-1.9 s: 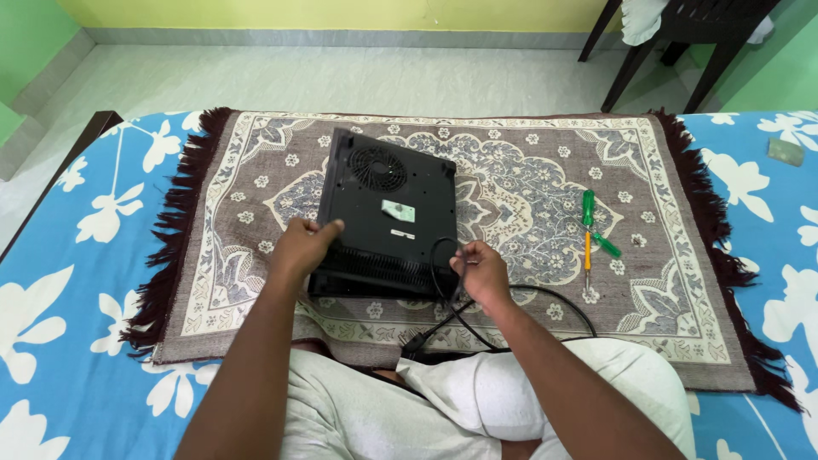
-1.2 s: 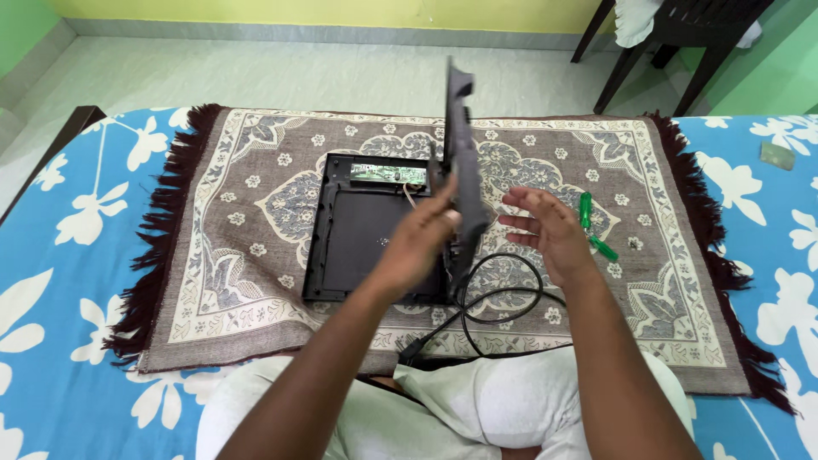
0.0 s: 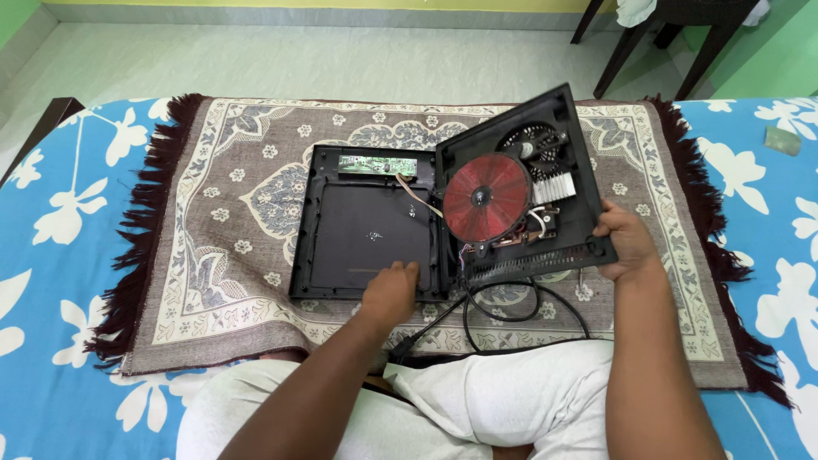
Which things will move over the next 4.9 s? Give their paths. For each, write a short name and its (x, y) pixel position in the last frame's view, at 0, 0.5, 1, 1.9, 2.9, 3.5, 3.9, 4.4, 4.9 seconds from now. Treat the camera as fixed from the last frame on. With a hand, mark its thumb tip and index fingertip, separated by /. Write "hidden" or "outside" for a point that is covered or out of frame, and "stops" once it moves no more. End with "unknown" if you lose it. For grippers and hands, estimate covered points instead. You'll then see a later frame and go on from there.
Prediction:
black induction cooker base with copper coil and fan: (514, 192) (514, 209) (509, 212) (497, 215) stops
black cooker top panel with green circuit board: (371, 224) (370, 225) (370, 225) (351, 206) (344, 209) stops
black power cord with plug: (505, 300) (505, 300) (505, 300) (505, 300) (505, 300) (505, 300) (505, 300) (465, 314) (421, 324)
left hand: (409, 303)/(414, 275) (402, 298)/(410, 276) (415, 309)/(416, 279) (386, 280)/(389, 265) (315, 273)/(302, 261) (348, 295)/(336, 287) (431, 338)/(409, 318) (418, 311)/(418, 306) (431, 284)/(420, 273)
right hand: (597, 225)/(579, 195) (584, 246)/(586, 224) (575, 239)/(580, 224) (562, 242)/(564, 219) (557, 241)/(563, 219) (548, 237)/(575, 199) (489, 283)/(497, 281) (469, 292)/(478, 285) (447, 302)/(448, 279)

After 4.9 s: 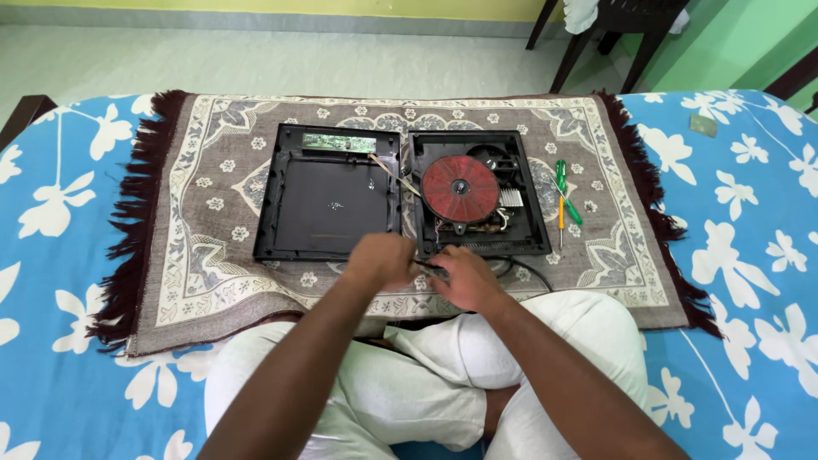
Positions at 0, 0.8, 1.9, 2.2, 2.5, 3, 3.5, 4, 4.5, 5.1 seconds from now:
black power cord with plug: (428, 267) (428, 201) (412, 180) (449, 162) (542, 106) outside (375, 67) (401, 238) (435, 253) (449, 269)
left hand: (415, 267)/(405, 258) (339, 203)/(340, 213) (328, 170)/(318, 197) (365, 188)/(360, 207) (437, 211)/(434, 226) (489, 243)/(488, 219) (425, 198)/(443, 202) (415, 240)/(429, 243) (452, 272)/(469, 279) (522, 315)/(507, 308)
right hand: (431, 284)/(431, 263) (431, 247)/(425, 247) (466, 226)/(480, 238) (518, 182)/(513, 193) (583, 107)/(582, 113) outside (451, 209)/(471, 138) (500, 225)/(502, 243) (453, 241)/(446, 220) (496, 293)/(487, 290)

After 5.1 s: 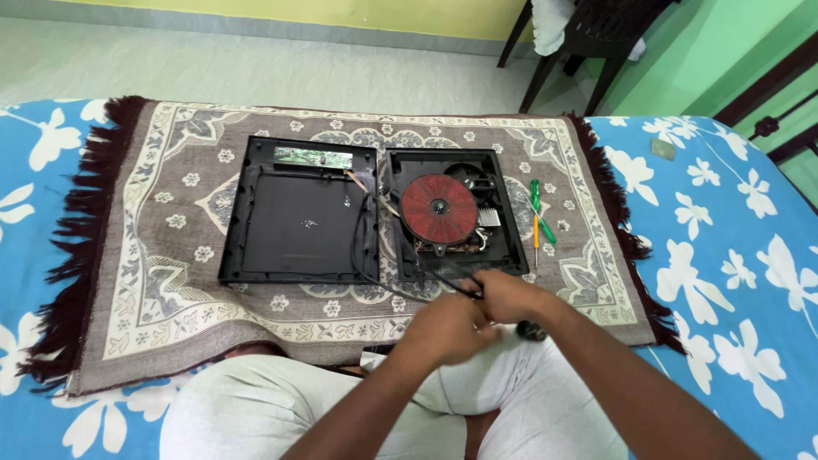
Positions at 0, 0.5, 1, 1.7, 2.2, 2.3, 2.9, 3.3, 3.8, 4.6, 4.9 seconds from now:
black power cord with plug: (428, 296) (459, 277) (523, 235) (560, 195) (506, 273) (511, 279) (589, 277) (552, 262) (572, 289) (597, 295) (591, 290)
left hand: (498, 335)/(483, 326) (447, 283)/(433, 285) (414, 255)/(404, 262) (420, 256)/(406, 256) (493, 294)/(472, 295) (483, 301)/(462, 304) (461, 345)/(446, 346) (455, 348)/(441, 344) (444, 356)/(432, 347) (409, 363)/(424, 352) (398, 346)/(409, 334)
right hand: (471, 311)/(462, 307) (489, 297)/(490, 293) (595, 272)/(602, 261) (626, 164)/(647, 169) (518, 263)/(534, 255) (553, 216)/(573, 223) (681, 103)/(657, 97) (593, 137)/(591, 117) (549, 197)/(560, 173) (518, 295)/(517, 292) (512, 281)/(520, 280)

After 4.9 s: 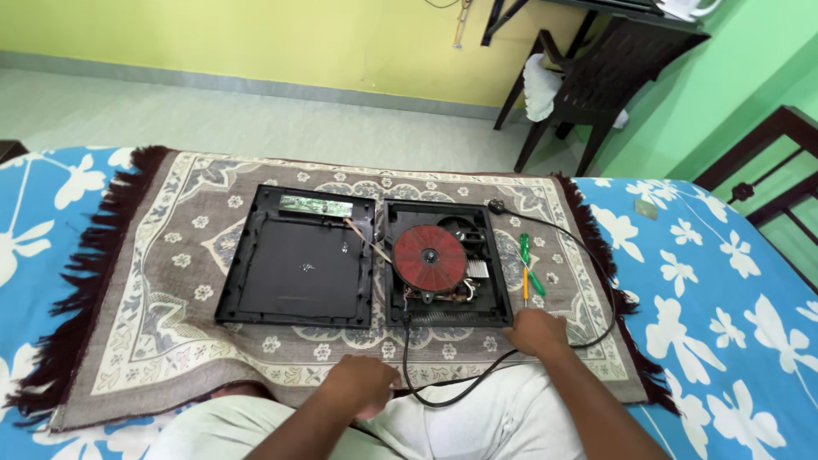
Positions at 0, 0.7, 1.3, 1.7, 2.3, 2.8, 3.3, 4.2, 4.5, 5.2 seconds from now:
black power cord with plug: (582, 345) (593, 338) (602, 335) (620, 329) stops
left hand: (388, 397)/(400, 385) (427, 386)/(413, 379) (419, 381)/(421, 382) (387, 334)/(386, 314) (386, 347)/(384, 345) (376, 333)/(378, 304) (393, 361)/(392, 308) (394, 364)/(388, 320) stops
right hand: (505, 333)/(514, 333) (481, 361)/(494, 350) (461, 348)/(468, 339) (454, 339)/(445, 320) (453, 345)/(442, 338) (458, 291)/(460, 280) (427, 316)/(452, 269) (387, 316)/(403, 270) (411, 330)/(407, 288) (436, 344)/(427, 311)

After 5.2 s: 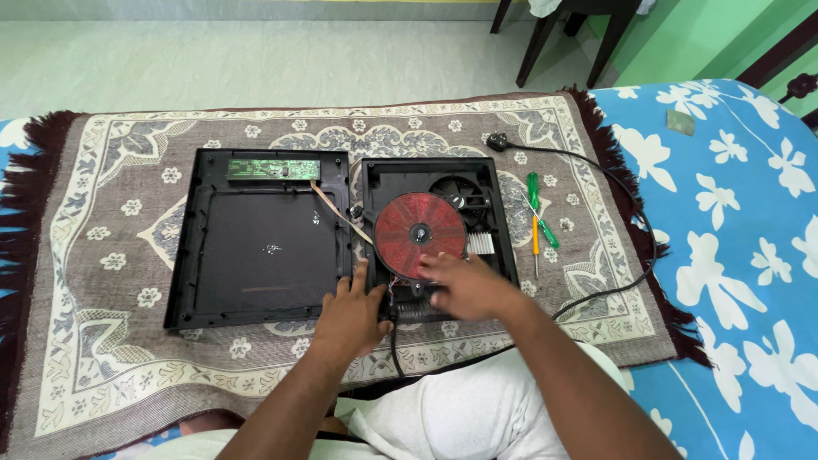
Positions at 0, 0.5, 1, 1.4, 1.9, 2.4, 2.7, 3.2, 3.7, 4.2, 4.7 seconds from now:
large green-handled screwdriver with yellow shaft: (534, 224) (534, 224) (534, 224) (534, 224) (534, 224) (534, 224) (537, 226) (521, 187) (459, 237) (442, 250) (438, 253)
small green tester screwdriver: (546, 230) (546, 230) (544, 228) (538, 224) (555, 213) (545, 205) (546, 210) (548, 219) (551, 232) stops
left hand: (389, 329)/(381, 284) (384, 332)/(378, 290) (377, 335)/(372, 297) (376, 337)/(372, 299) (378, 336)/(374, 298) (377, 336)/(374, 297) (377, 336)/(373, 297) (380, 330)/(376, 293) (385, 317)/(381, 278) stops
right hand: (435, 302)/(423, 265) (551, 216)/(554, 206) (542, 227)/(546, 225) (523, 232)/(538, 231) (545, 224)/(553, 226) (522, 221)/(536, 221) (526, 221)/(533, 225) (512, 183)/(513, 188) (448, 230)/(448, 232) (436, 241)/(438, 238) (436, 244)/(436, 237)

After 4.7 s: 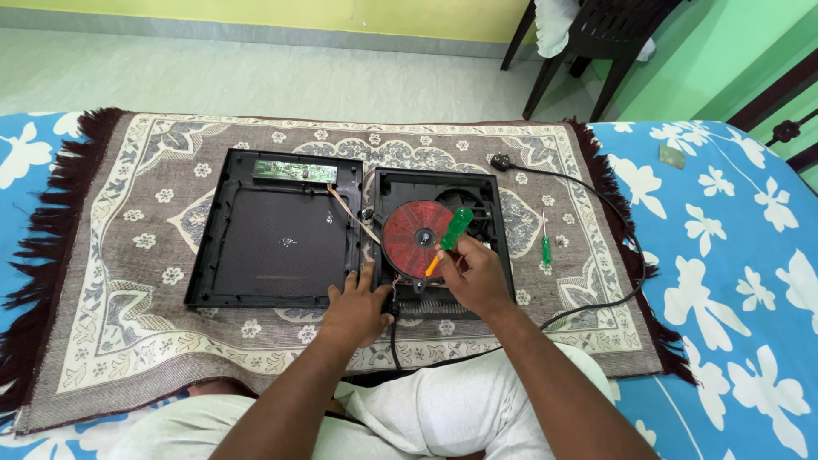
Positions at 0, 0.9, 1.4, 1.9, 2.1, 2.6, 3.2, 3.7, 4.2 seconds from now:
left hand: (390, 320)/(388, 285) (389, 321)/(386, 284) (449, 245)/(462, 221) (456, 254)/(430, 230) (451, 251)/(450, 218) (452, 252)/(440, 221) (440, 248)/(435, 219) (435, 248)/(448, 220) (442, 254)/(443, 209)
right hand: (439, 252)/(440, 246) (437, 262)/(435, 256) (432, 271)/(430, 262) (426, 264)/(439, 251) (428, 259)/(436, 247) (425, 261)/(442, 248) (431, 260)/(439, 244) (431, 260)/(431, 250) (429, 260)/(439, 247)

